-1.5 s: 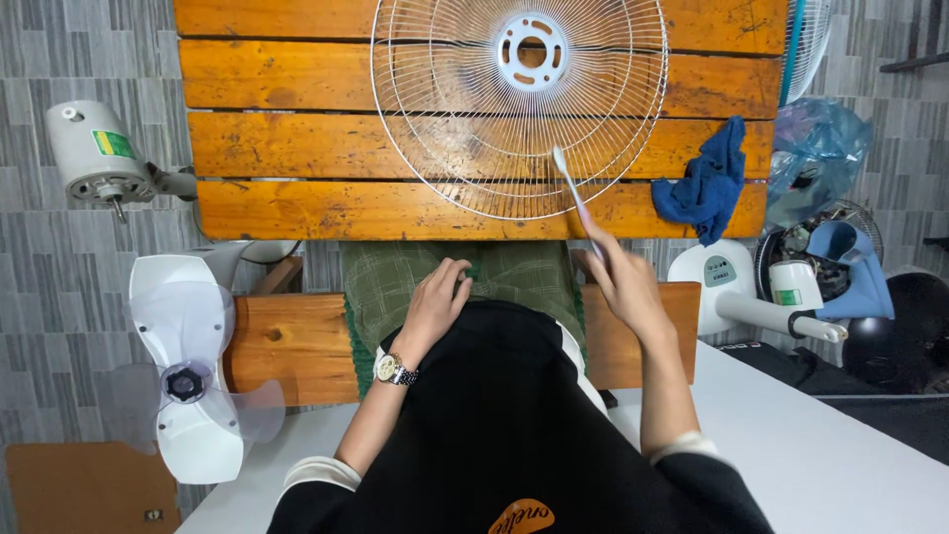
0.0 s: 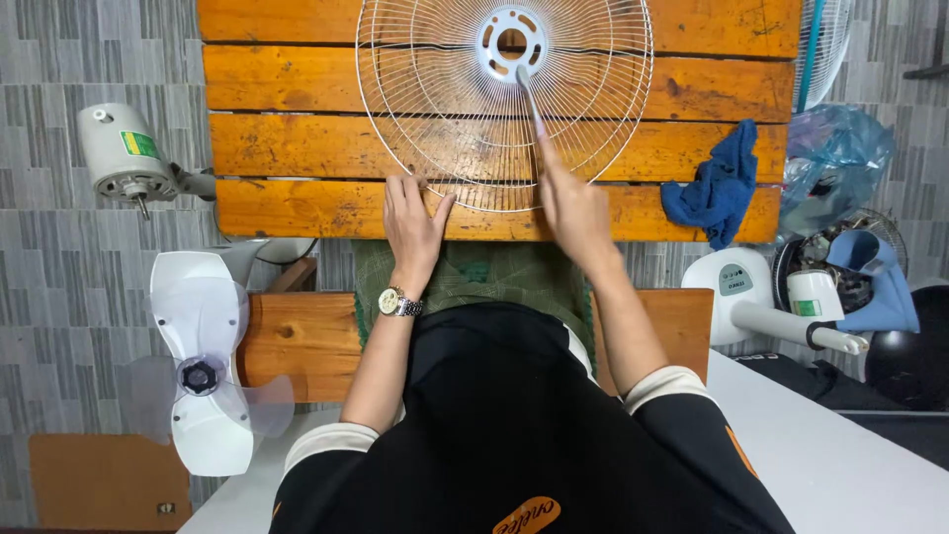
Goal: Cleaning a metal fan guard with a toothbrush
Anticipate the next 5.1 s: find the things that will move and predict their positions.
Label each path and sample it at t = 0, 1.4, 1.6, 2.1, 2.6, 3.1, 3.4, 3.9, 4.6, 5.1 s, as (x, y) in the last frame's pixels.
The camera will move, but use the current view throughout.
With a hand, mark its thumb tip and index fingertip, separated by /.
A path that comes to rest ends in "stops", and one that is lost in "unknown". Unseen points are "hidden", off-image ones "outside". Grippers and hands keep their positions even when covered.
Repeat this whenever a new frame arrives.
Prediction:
pink and white toothbrush: (537, 119) (539, 133) (532, 174) (552, 129) (559, 228) (527, 119) (533, 229) (537, 102) (541, 121) (565, 232)
left hand: (454, 199)/(425, 189) (454, 199)/(426, 190) (454, 200)/(424, 189) (454, 197)/(427, 189) (440, 186)/(415, 174) (443, 194)/(432, 190) (446, 202)/(439, 199) (462, 215)/(442, 208) (481, 199)/(455, 188) (479, 192)/(454, 189)
right hand: (544, 178)/(538, 132) (548, 195)/(542, 151) (542, 234)/(532, 188) (557, 196)/(551, 152) (568, 285)/(559, 242) (535, 173)/(531, 127) (548, 281)/(538, 236) (543, 162)/(535, 116) (549, 184)/(539, 133) (582, 281)/(573, 241)

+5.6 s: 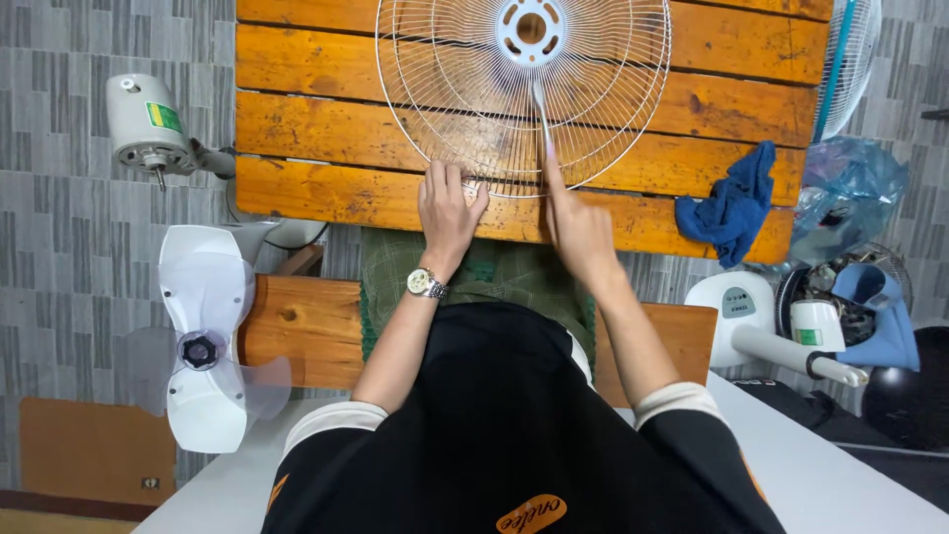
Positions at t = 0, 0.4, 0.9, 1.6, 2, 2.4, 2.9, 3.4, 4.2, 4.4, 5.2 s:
pink and white toothbrush: (547, 136) (575, 215) (582, 222) (576, 193) (614, 122) (551, 115) (531, 165) (554, 96) (539, 199) (572, 184) (556, 177)
round white wire fan guard: (528, 37) (518, 60) (516, 67) (516, 54) (516, 54) (513, 41) (513, 38) (513, 36) (514, 48) stops
left hand: (484, 187)/(465, 180) (461, 182)/(444, 174) (459, 180)/(437, 170) (381, 207)/(393, 215) (421, 208)/(437, 215) (463, 133)/(457, 101) (488, 154)/(487, 113) (482, 183)/(475, 143) (497, 193)/(482, 154) (497, 193)/(480, 151) (489, 190)/(479, 151)
right hand: (549, 202)/(543, 153) (588, 268)/(578, 229) (608, 263)/(588, 234) (603, 241)/(593, 216) (621, 189)/(624, 150) (563, 168)/(566, 131) (540, 219)/(538, 178) (562, 160)/(558, 118) (550, 257)/(540, 217) (579, 239)/(578, 201) (560, 237)/(560, 199)

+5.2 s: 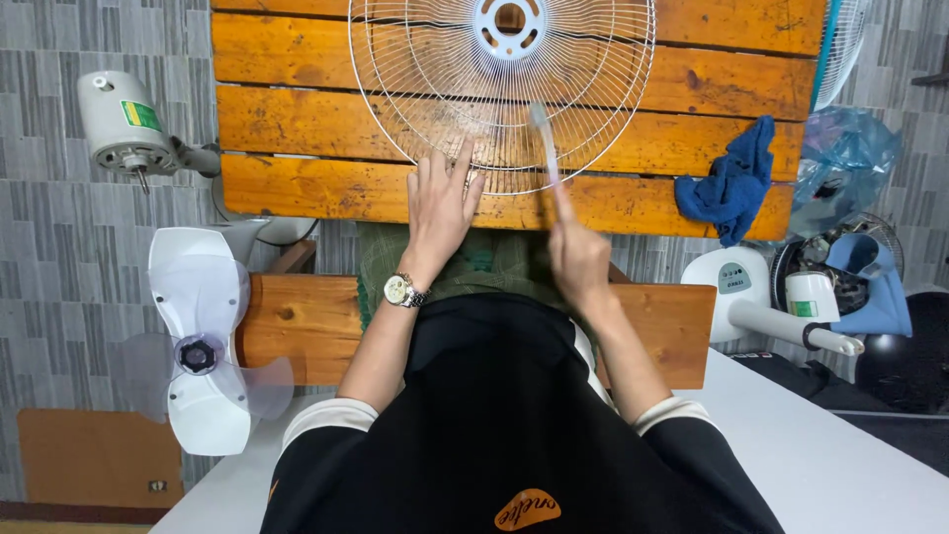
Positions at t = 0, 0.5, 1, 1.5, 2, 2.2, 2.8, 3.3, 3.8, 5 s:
pink and white toothbrush: (552, 163) (589, 149) (594, 147) (555, 170) (527, 177) (555, 119) (581, 183) (566, 179) (529, 106) (617, 98)
right hand: (558, 225)/(557, 186) (585, 219)/(591, 176) (579, 209)/(590, 167) (542, 226)/(548, 182) (540, 234)/(533, 198) (564, 180)/(558, 139) (601, 237)/(589, 203) (578, 239)/(570, 203) (543, 162)/(534, 119) (617, 159)/(616, 115)

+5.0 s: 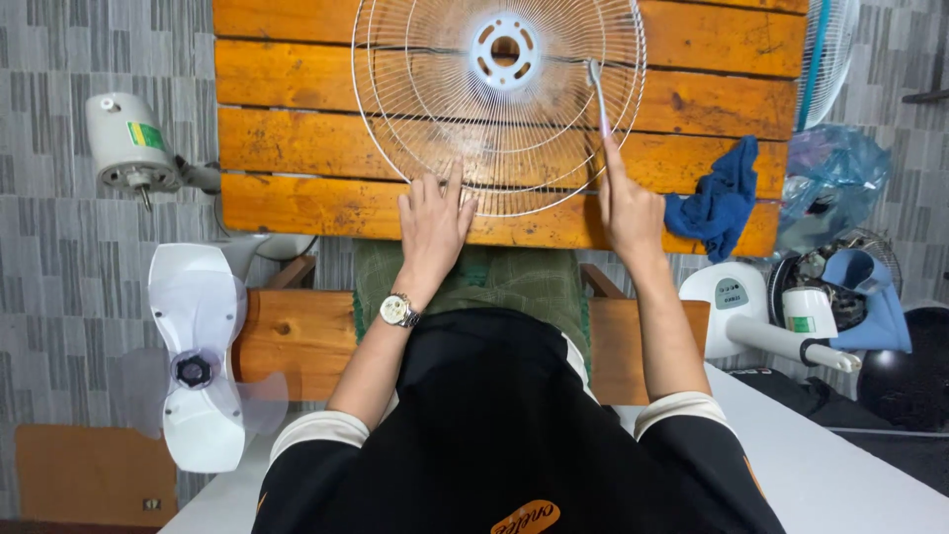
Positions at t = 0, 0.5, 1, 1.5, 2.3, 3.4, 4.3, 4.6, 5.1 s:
pink and white toothbrush: (603, 120) (594, 133) (607, 134) (537, 126) (549, 146) (565, 198) (585, 198) stops
round white wire fan guard: (503, 59) (505, 60) (507, 61) (506, 57) (505, 85) (504, 57) (501, 66) stops
left hand: (477, 205)/(458, 165) (466, 201)/(445, 157) (462, 193)/(441, 147) (495, 203)/(474, 154) (497, 204)/(470, 153) (492, 205)/(469, 159) (428, 273)/(427, 279) stops
right hand: (605, 178)/(602, 137) (592, 200)/(592, 155) (604, 199)/(612, 152) (547, 186)/(540, 144) (560, 199)/(553, 160) (579, 250)/(574, 216) (619, 233)/(603, 217) stops

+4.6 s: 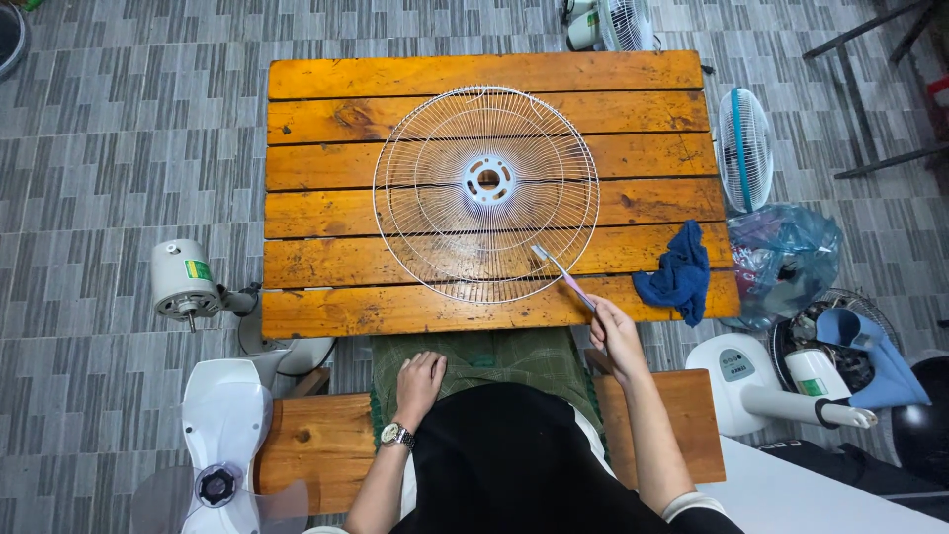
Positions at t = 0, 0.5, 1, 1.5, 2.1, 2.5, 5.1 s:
pink and white toothbrush: (568, 277) (569, 279) (569, 279) (570, 279) (569, 278) (570, 279) (611, 242)
left hand: (445, 358)/(442, 364) (446, 357)/(443, 363) (446, 357)/(443, 363) (446, 357)/(443, 363) (446, 357)/(443, 362) (446, 357)/(443, 362) (419, 379)/(389, 365)

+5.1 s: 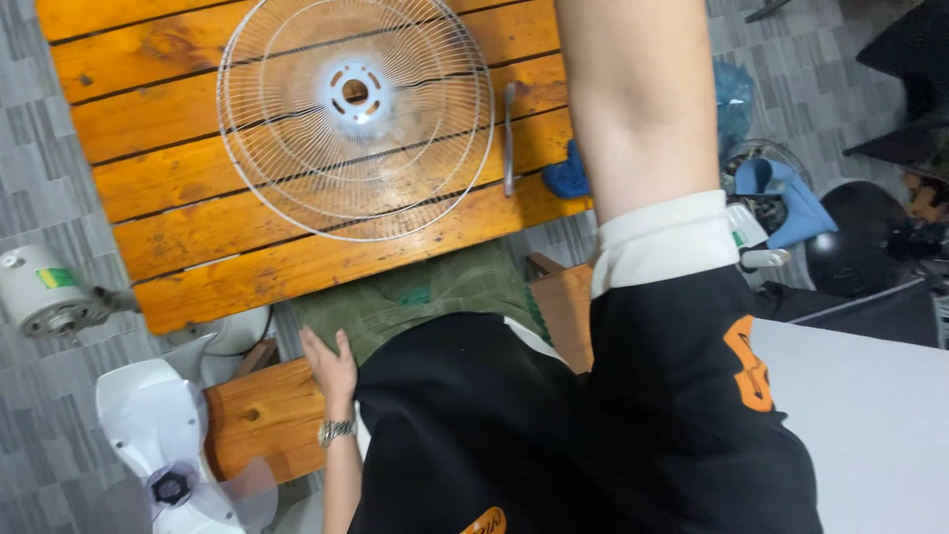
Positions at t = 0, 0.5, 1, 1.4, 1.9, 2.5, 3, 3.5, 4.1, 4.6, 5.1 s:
pink and white toothbrush: (509, 139) (509, 139) (509, 139) (499, 140) (459, 145) (423, 187) (396, 156) (392, 151) (387, 146) (383, 164) (402, 203)
round white wire fan guard: (354, 96) (354, 96) (354, 96) (355, 119) (355, 112) (348, 100) (352, 100) (350, 108) (342, 99) (319, 101) (314, 100)
left hand: (342, 334)/(306, 328) (323, 374)/(312, 376) (324, 330)/(328, 324) (358, 195)/(344, 188) (376, 184)/(348, 172) (375, 185)/(340, 166) (380, 191)/(346, 169) (377, 190)/(340, 166) (363, 189)/(327, 169) (326, 188)/(281, 173) (320, 184)/(277, 171)

